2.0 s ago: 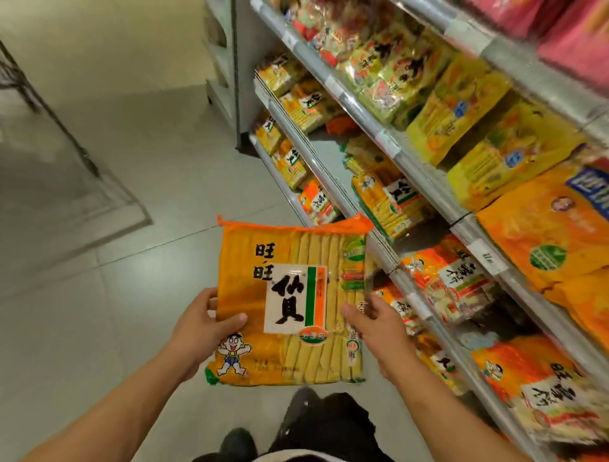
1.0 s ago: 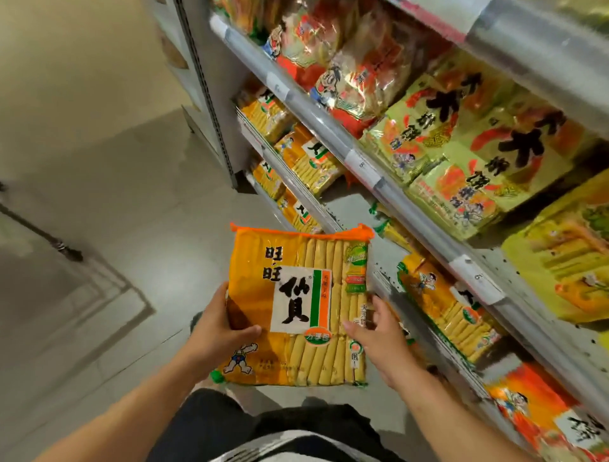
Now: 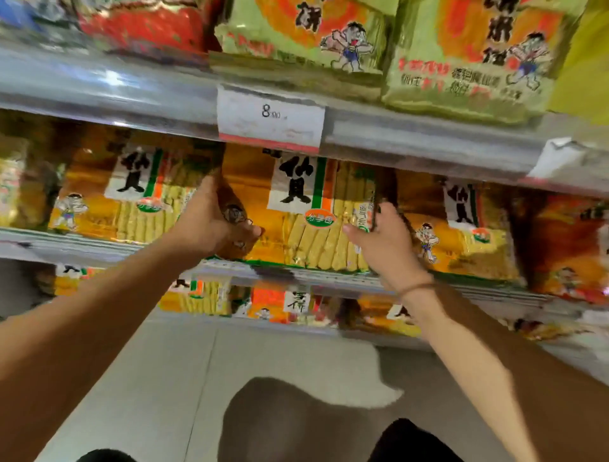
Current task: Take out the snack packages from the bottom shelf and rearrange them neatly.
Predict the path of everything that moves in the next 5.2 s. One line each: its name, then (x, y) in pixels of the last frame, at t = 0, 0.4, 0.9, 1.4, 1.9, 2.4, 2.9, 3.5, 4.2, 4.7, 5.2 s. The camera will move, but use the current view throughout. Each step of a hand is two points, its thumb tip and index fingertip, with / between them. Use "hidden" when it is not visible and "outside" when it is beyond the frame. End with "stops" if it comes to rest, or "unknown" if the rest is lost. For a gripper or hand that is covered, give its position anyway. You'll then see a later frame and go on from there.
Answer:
yellow senbei rice cracker pack: (297, 202) (299, 186) (298, 193) (289, 224) stops
red-orange snow cracker pack: (285, 305) (285, 305) (285, 305) (297, 297) (296, 297) (313, 381) outside hidden outside outside outside
left hand: (260, 233)/(236, 193) (268, 229)/(252, 191) (258, 233)/(239, 198) (263, 318)/(254, 291) (274, 304)/(260, 282) (280, 399)/(264, 369) outside unknown
right hand: (341, 228)/(359, 207) (334, 223)/(354, 207) (344, 246)/(351, 220) (328, 316)/(340, 303) (329, 293)/(333, 295) (348, 395)/(357, 392) outside unknown

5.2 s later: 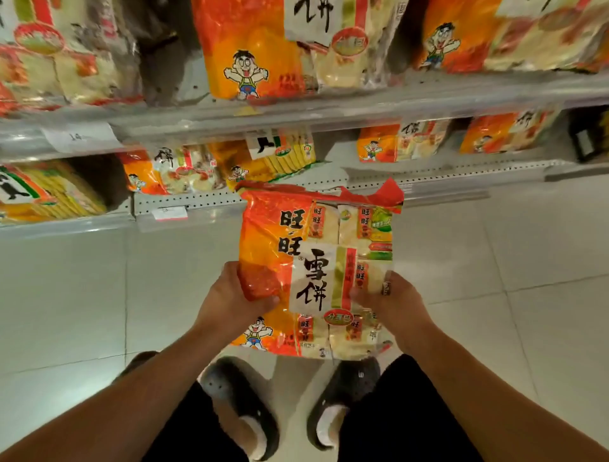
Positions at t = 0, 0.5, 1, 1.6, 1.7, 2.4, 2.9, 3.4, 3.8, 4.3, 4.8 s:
red-orange snow cracker pack: (319, 274) (323, 220) (320, 223) (309, 151) (293, 138) (267, 130) (269, 162) stops
yellow senbei rice cracker pack: (266, 157) (257, 133) (259, 131) (224, 242) (223, 251) (250, 258) (242, 253) (73, 440) hidden hidden hidden
left hand: (279, 298)/(248, 266) (245, 182)/(226, 172) (239, 158)/(228, 155) (200, 273)/(193, 268) (199, 287)/(193, 282) (225, 296)/(217, 288) (215, 295)/(211, 287) outside unknown
right hand: (347, 292)/(356, 281) (349, 236)/(348, 221) (349, 233)/(349, 219) (336, 150)/(335, 138) (321, 137)/(321, 123) (291, 148)/(300, 135) (286, 228)/(295, 219) (213, 425)/(226, 361) unknown

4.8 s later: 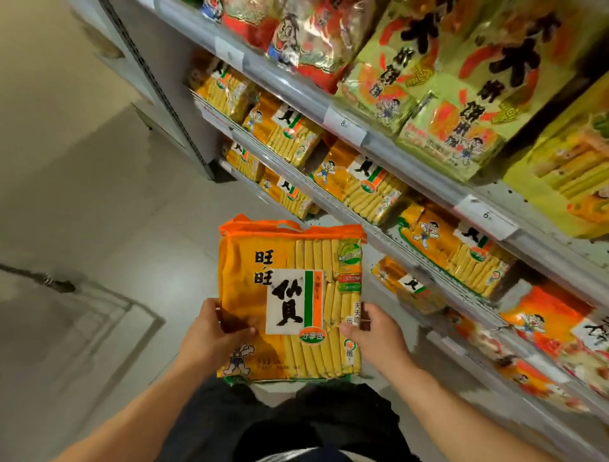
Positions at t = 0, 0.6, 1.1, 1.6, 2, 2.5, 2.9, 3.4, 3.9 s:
yellow senbei rice cracker pack: (290, 300) (268, 256) (325, 248) (350, 222) (347, 222) (338, 231) (338, 231) (338, 231) hidden
left hand: (256, 330)/(231, 309) (234, 269)/(229, 246) (301, 254)/(301, 238) (333, 227)/(326, 209) (327, 227)/(324, 208) (306, 242)/(307, 241) (302, 264)/(303, 269) outside outside
right hand: (339, 325)/(344, 316) (283, 301)/(291, 297) (334, 277)/(339, 273) (360, 247)/(368, 247) (360, 247)/(366, 245) (352, 279)/(366, 275) (363, 411)/(370, 406) outside unknown

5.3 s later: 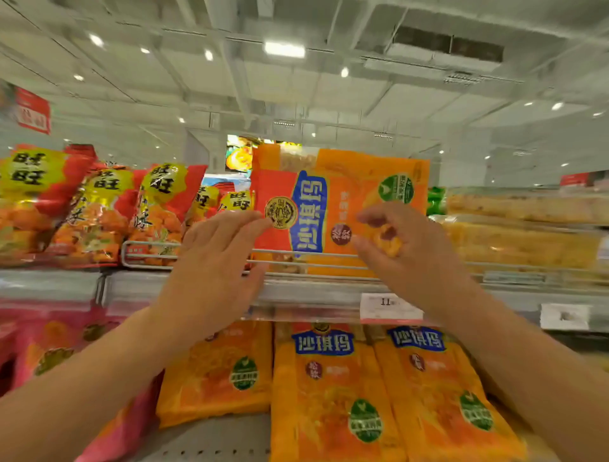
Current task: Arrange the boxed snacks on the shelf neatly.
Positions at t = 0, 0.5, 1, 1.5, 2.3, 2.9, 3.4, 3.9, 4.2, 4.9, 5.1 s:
large orange sachima bag: (338, 211) (334, 212) (342, 208) (378, 146) outside (204, 385) (209, 375) (206, 379) (206, 380) (213, 394) (213, 394)
small rectangular orange sachima pack: hidden hidden hidden (295, 248) (295, 248) (295, 248) (295, 248) (295, 248) (295, 248) (295, 248) (329, 233)
left hand: (262, 265)/(262, 226) (260, 261)/(256, 235) (258, 259)/(248, 231) (360, 249)/(279, 189) outside (182, 408)/(168, 353) (186, 393)/(169, 349) (184, 415)/(150, 366) (184, 414)/(151, 366) (280, 265)/(274, 237) (287, 270)/(280, 249)
right hand: (351, 241)/(351, 221) (322, 201)/(334, 149) (333, 202)/(344, 164) (408, 141)/(409, 124) outside/(252, 459) (241, 347)/(243, 339) (250, 344)/(243, 342) (240, 394)/(256, 360) (236, 390)/(255, 359) (315, 219)/(309, 210) (319, 224)/(325, 188)

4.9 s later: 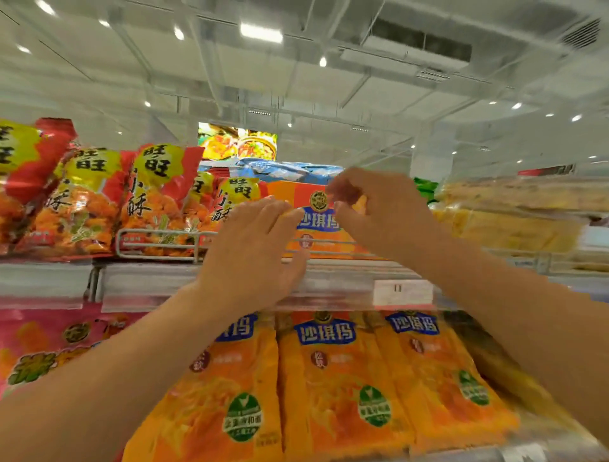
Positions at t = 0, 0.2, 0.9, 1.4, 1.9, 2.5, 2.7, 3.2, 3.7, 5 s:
small rectangular orange sachima pack: (328, 221) (340, 219) (340, 221) (340, 220) (328, 217) (306, 220) stops
clear box of cranberry sachima: hidden hidden hidden hidden (605, 258) (605, 258) (605, 258) (605, 258) (591, 256) (579, 240)
left hand: (298, 252)/(287, 223) (303, 257)/(291, 236) (300, 257)/(292, 232) (302, 256)/(296, 220) (295, 254)/(282, 215) (499, 304)/(520, 267) (529, 289)/(524, 255) (542, 282)/(525, 248) outside outside/(603, 252)
right hand: (337, 203)/(329, 195) (330, 211)/(333, 174) (320, 222)/(316, 183) (324, 223)/(319, 182) (413, 232)/(414, 194) (570, 278)/(553, 246) (570, 279)/(555, 247) (570, 288)/(553, 256) outside (599, 249)/(587, 216)

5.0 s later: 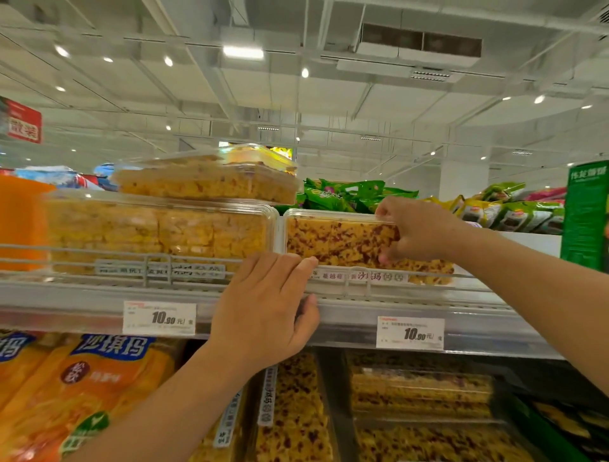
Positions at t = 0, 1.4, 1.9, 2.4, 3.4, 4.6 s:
clear box of cranberry sachima: (207, 181) (207, 178) (230, 158) (365, 163) (390, 252) (375, 251)
left hand: (311, 293)/(306, 262) (310, 298)/(311, 262) (255, 242)/(248, 201) (291, 172)/(233, 145) (305, 245)/(278, 233) (315, 352)/(304, 301)
right hand: (375, 260)/(374, 214) (273, 143)/(291, 197) (324, 151)/(330, 160) (505, 168)/(477, 164) (484, 252)/(477, 217) (450, 343)/(480, 289)

